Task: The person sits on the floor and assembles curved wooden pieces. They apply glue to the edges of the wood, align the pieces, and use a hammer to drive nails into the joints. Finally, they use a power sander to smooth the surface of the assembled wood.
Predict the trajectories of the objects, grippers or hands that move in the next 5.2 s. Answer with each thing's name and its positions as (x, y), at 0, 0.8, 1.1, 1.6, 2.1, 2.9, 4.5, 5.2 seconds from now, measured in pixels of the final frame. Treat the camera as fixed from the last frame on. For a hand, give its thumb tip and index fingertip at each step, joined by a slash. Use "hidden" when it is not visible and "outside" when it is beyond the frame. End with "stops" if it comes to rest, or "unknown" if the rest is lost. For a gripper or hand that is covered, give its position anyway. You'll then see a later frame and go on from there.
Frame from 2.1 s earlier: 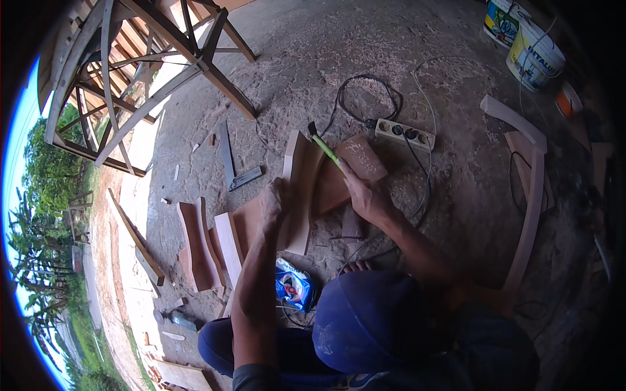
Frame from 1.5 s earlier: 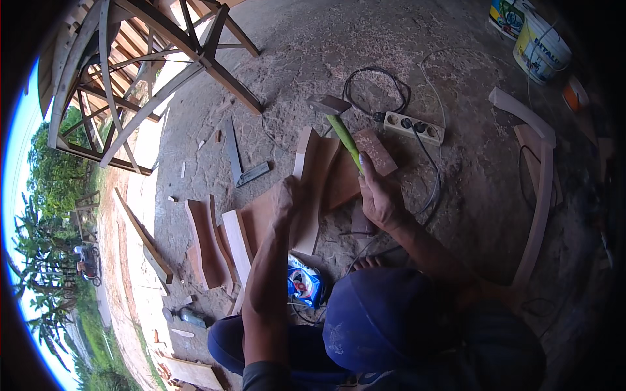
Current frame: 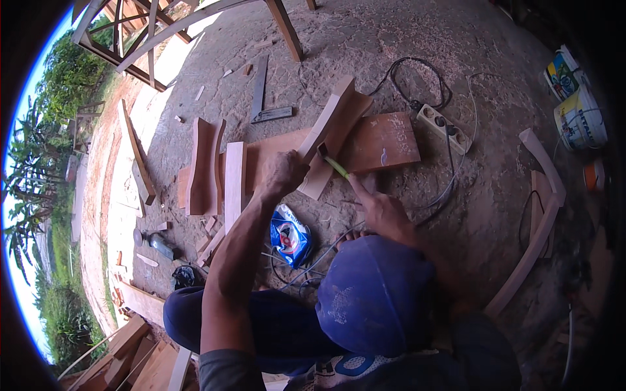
green-handled hammer: (336, 166) (359, 146) (360, 133) (356, 127) (370, 119) (349, 151) (362, 141) (369, 124)
thin curved wooden template with nails: (334, 147) (325, 159) (326, 162) (323, 164) (326, 163) stops
left hand: (309, 173)/(294, 170) (305, 169)/(290, 162) (316, 156)/(303, 154) (315, 158)/(305, 156) (316, 158)/(309, 157) (315, 161)/(307, 158) (314, 160)/(309, 140) (320, 155)/(306, 150)
right hand: (366, 210)/(356, 177) (381, 186)/(378, 158) (378, 176)/(378, 147) (381, 174)/(378, 142) (385, 168)/(388, 138) (373, 197)/(364, 166) (381, 174)/(376, 144) (382, 167)/(385, 140)

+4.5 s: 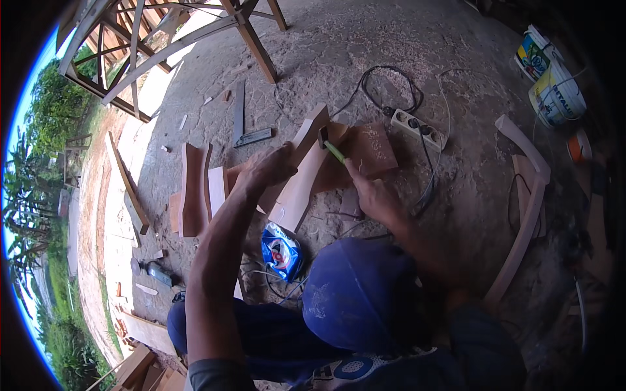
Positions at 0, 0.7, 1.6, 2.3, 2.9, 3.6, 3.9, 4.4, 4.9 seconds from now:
green-handled hammer: (335, 152) (341, 136) (356, 132) (343, 140) (363, 156) (350, 152) (348, 143) (332, 184) (330, 190)
thick curved wooden block: (298, 152) (298, 147) (305, 143) (273, 167) (266, 186) stops
thin curved wooden template with nails: (307, 178) (306, 175) (318, 175) (337, 163) (337, 163) (332, 160) (331, 157) stops
left hand: (294, 176)/(287, 158) (300, 171)/(286, 167) (303, 166)/(291, 165) (263, 163)/(279, 176) (297, 185)/(297, 181) (315, 202)/(326, 205) (310, 198)/(323, 201) (313, 195)/(324, 196) (315, 197)/(326, 200)
right hand: (357, 181)/(349, 153) (359, 175)/(359, 148) (361, 175)/(362, 147) (360, 173)/(364, 149) (371, 188)/(374, 181) (351, 186)/(356, 179) (359, 177)/(361, 162) (361, 213)/(350, 192) (369, 220)/(349, 197)

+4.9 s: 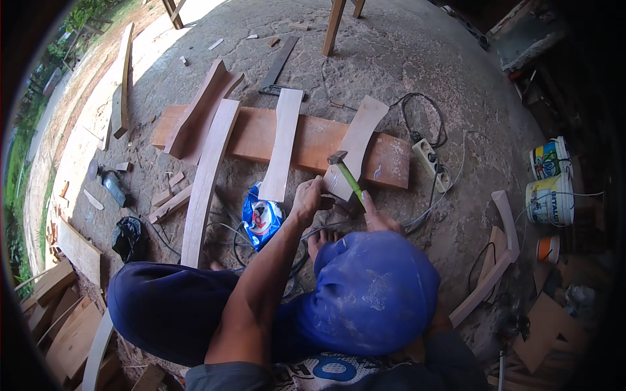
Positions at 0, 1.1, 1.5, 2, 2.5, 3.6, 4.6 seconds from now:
green-handled hammer: (348, 178) (340, 182) (349, 178) (362, 169) (374, 135) (359, 122) (381, 143)
thin curved wooden template with nails: (355, 147) (352, 143) (357, 146) (348, 145) (345, 152) (341, 161) (342, 155)
left hand: (323, 178)/(330, 186) (328, 185)/(330, 192) (327, 184)/(330, 192) (328, 190)/(332, 197) (330, 167)/(327, 187) (326, 176)/(320, 193) (323, 172)/(319, 191)
right hand: (369, 223)/(365, 193) (368, 217)/(363, 188) (367, 218)/(368, 187) (375, 211)/(378, 185) (381, 171)/(388, 145) (367, 156)/(372, 133) (381, 166)/(389, 152)

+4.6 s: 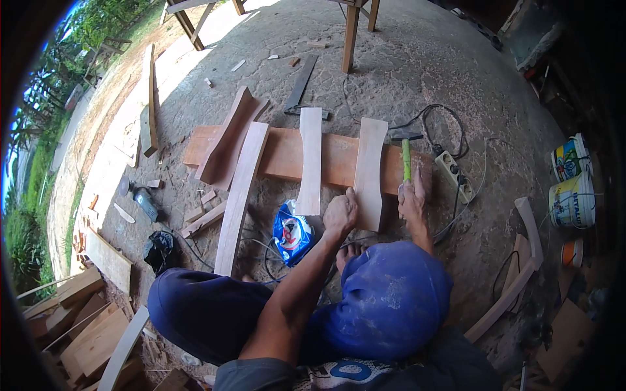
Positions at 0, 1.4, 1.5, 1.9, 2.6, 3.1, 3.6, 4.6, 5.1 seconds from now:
green-handled hammer: (406, 159) (411, 193) stops
thick curved wooden block: (310, 161) (355, 110) (348, 114) (340, 138) (335, 158) (347, 152) (366, 158) (378, 164) (380, 166)
thin curved wooden template with nails: (369, 173) (366, 186) stops
left hand: (352, 189)/(348, 207) (348, 148)/(343, 147) (347, 147)/(339, 148) (346, 157)/(338, 161) (344, 182)/(333, 185) (340, 171)/(331, 166) (314, 136)/(311, 128) (341, 167)/(343, 164) (348, 171)/(350, 171)
right hand: (407, 182)/(414, 168) (365, 136)/(359, 133) (365, 118)/(358, 115) (370, 123)/(356, 116) (383, 115)/(373, 106) (364, 150)/(349, 137) (363, 151)/(370, 151) (370, 151)/(379, 158) (369, 154)/(379, 161)

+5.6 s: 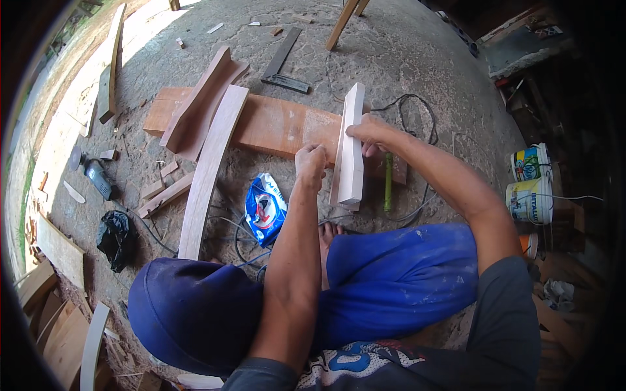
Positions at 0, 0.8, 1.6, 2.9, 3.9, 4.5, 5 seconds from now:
thick curved wooden block: (352, 144) (346, 145) (346, 143) (355, 105) (347, 85) (358, 92) (369, 93)
thin curved wooden template with nails: (337, 166) (337, 166) (337, 166) (345, 96) (344, 74) (360, 79) (373, 81)
left hand: (324, 146)/(326, 148) (331, 147)/(329, 151) (350, 153)/(348, 158) (356, 137)/(330, 115) (346, 125)/(314, 95) (348, 131)/(327, 94) (351, 129)/(336, 94)
right hand: (348, 131)/(355, 138) (343, 135)/(351, 142) (341, 132)/(350, 143) (363, 86)/(360, 93) (383, 45)/(393, 38) (389, 52)/(389, 47) (402, 47)/(397, 39)

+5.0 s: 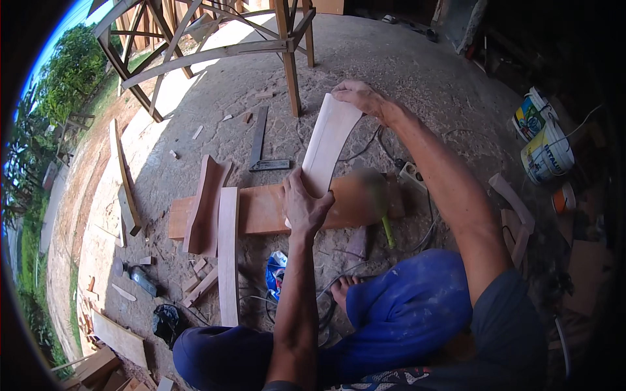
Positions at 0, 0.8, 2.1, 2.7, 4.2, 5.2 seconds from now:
thick curved wooden block: (325, 154) (305, 207) (301, 212) stops
thin curved wooden template with nails: (314, 150) (300, 191) stops
left hand: (324, 193)/(299, 168) (284, 216)/(289, 192) (246, 212)/(255, 213) (249, 214)/(252, 214) (240, 213)/(240, 219) (240, 213)/(241, 220)
right hand: (331, 98)/(330, 87) (351, 193)/(345, 171) (365, 195)/(356, 178) (361, 195)/(352, 179) (352, 180)/(351, 188) (354, 183)/(355, 191)

